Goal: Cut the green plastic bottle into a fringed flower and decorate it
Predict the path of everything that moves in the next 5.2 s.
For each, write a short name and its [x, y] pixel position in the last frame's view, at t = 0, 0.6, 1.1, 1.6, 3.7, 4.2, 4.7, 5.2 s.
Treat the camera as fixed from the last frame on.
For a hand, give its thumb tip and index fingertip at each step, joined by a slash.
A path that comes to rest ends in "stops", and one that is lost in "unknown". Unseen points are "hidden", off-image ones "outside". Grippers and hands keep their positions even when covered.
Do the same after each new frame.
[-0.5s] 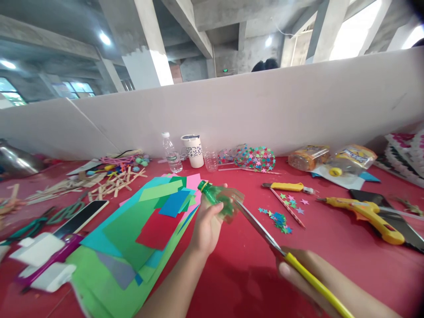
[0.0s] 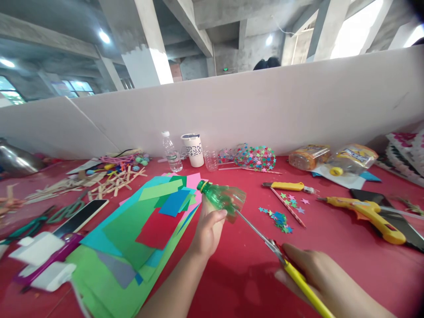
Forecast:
green plastic bottle top: [223, 198] [223, 198] [225, 199] [226, 199] [244, 214] stops
left hand: [226, 210]/[221, 185] [225, 208]/[222, 187] [226, 209]/[221, 187] [230, 210]/[228, 194] [250, 229]/[245, 209] [254, 234]/[251, 212] [254, 234]/[250, 214] [249, 228]/[246, 210]

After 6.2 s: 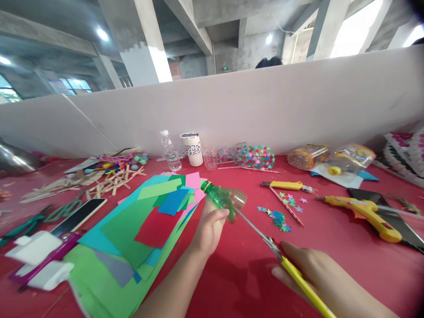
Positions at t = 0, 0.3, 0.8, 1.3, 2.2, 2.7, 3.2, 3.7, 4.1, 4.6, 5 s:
green plastic bottle top: [225, 198] [225, 197] [225, 198] [224, 197] [237, 207] [240, 210] [242, 212] [248, 217] stops
yellow-handled scissors: [281, 258] [280, 260] [280, 260] [281, 261] [281, 259] [281, 260] [281, 260] [281, 260] [280, 259] [281, 258] [285, 251]
left hand: [228, 210]/[226, 187] [229, 210]/[225, 186] [228, 210]/[226, 187] [226, 210]/[226, 189] [244, 225]/[241, 204] [248, 228]/[244, 207] [251, 230]/[245, 211] [262, 238]/[253, 217] [259, 238]/[251, 218] [257, 237]/[250, 215] [248, 227]/[243, 202]
right hand: [270, 266]/[279, 275] [271, 268]/[280, 279] [271, 268]/[280, 280] [271, 270]/[282, 284] [271, 268]/[280, 282] [271, 265]/[280, 283] [269, 269]/[282, 285] [268, 264]/[280, 282] [266, 266]/[284, 285] [265, 264]/[285, 283] [276, 256]/[287, 283]

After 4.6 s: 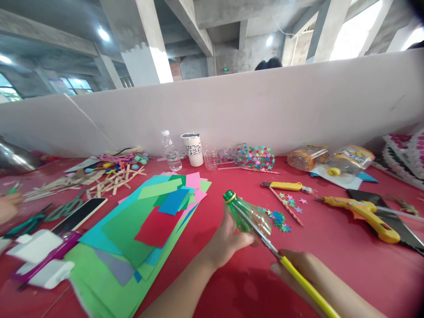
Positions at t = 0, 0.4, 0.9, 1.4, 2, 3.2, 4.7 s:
green plastic bottle top: [247, 216] [246, 215] [220, 196] [226, 198] [225, 198] [236, 205] [247, 215]
left hand: [257, 237]/[250, 216] [248, 227]/[243, 202] [223, 200]/[222, 192] [229, 208]/[230, 191] [228, 207]/[229, 191] [238, 218]/[242, 205] [253, 232]/[255, 219]
right hand: [265, 264]/[285, 284] [276, 256]/[286, 282] [277, 269]/[286, 285] [269, 268]/[282, 279] [269, 266]/[284, 281] [275, 266]/[285, 280] [268, 262]/[283, 283]

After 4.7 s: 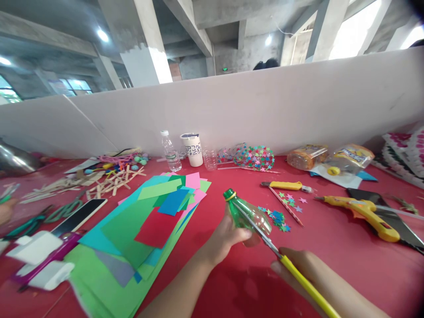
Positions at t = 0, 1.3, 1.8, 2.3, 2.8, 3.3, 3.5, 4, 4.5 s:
green plastic bottle top: [246, 215] [219, 194] [225, 197] [224, 196] [226, 197] [232, 202] [231, 201] [238, 208] [242, 212]
left hand: [252, 232]/[255, 219] [224, 205]/[223, 187] [229, 208]/[229, 190] [228, 207]/[228, 190] [229, 208]/[229, 191] [235, 216]/[237, 197] [234, 215]/[237, 202] [240, 222]/[246, 209] [247, 227]/[247, 209]
right hand: [268, 262]/[283, 283] [272, 271]/[278, 276] [270, 268]/[283, 281] [269, 266]/[282, 280] [271, 267]/[279, 277] [272, 269]/[280, 280] [269, 264]/[284, 280] stops

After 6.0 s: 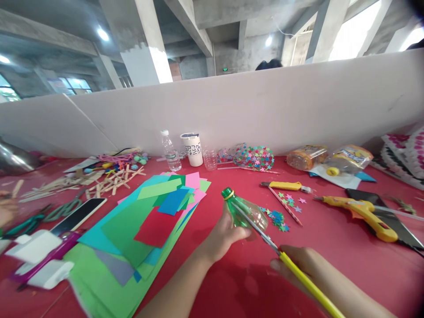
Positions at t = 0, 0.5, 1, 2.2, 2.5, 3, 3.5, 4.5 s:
green plastic bottle top: [244, 213] [244, 213] [224, 199] [224, 198] [232, 202] [238, 208] [238, 208] [248, 218]
left hand: [254, 230]/[252, 212] [245, 222]/[246, 206] [227, 202]/[229, 193] [227, 205]/[227, 194] [234, 212]/[236, 198] [240, 218]/[245, 211] [244, 221]/[248, 213] [257, 231]/[260, 223]
right hand: [271, 260]/[281, 279] [279, 255]/[296, 284] [276, 261]/[288, 278] [273, 259]/[287, 281] [277, 268]/[287, 279] [274, 267]/[283, 280] [272, 259]/[286, 277] [274, 262]/[280, 278]

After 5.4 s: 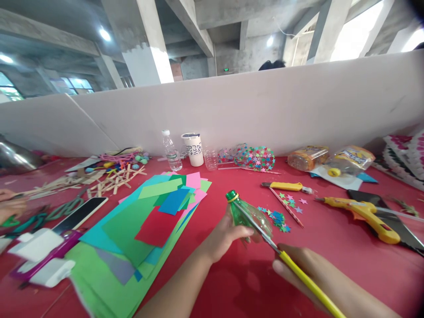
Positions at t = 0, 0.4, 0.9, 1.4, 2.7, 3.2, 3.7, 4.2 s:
green plastic bottle top: [248, 218] [223, 196] [227, 198] [227, 198] [236, 206] [241, 210] [240, 209] [245, 213]
left hand: [254, 229]/[254, 217] [227, 205]/[227, 194] [232, 207]/[231, 194] [231, 207]/[232, 197] [236, 216]/[242, 209] [244, 222]/[244, 212] [243, 220]/[243, 211] [250, 226]/[248, 212]
right hand: [271, 264]/[276, 275] [277, 270]/[283, 279] [274, 268]/[284, 283] [274, 258]/[288, 280] [272, 259]/[286, 278] [273, 266]/[281, 278] [270, 262]/[284, 280] [268, 261]/[284, 281]

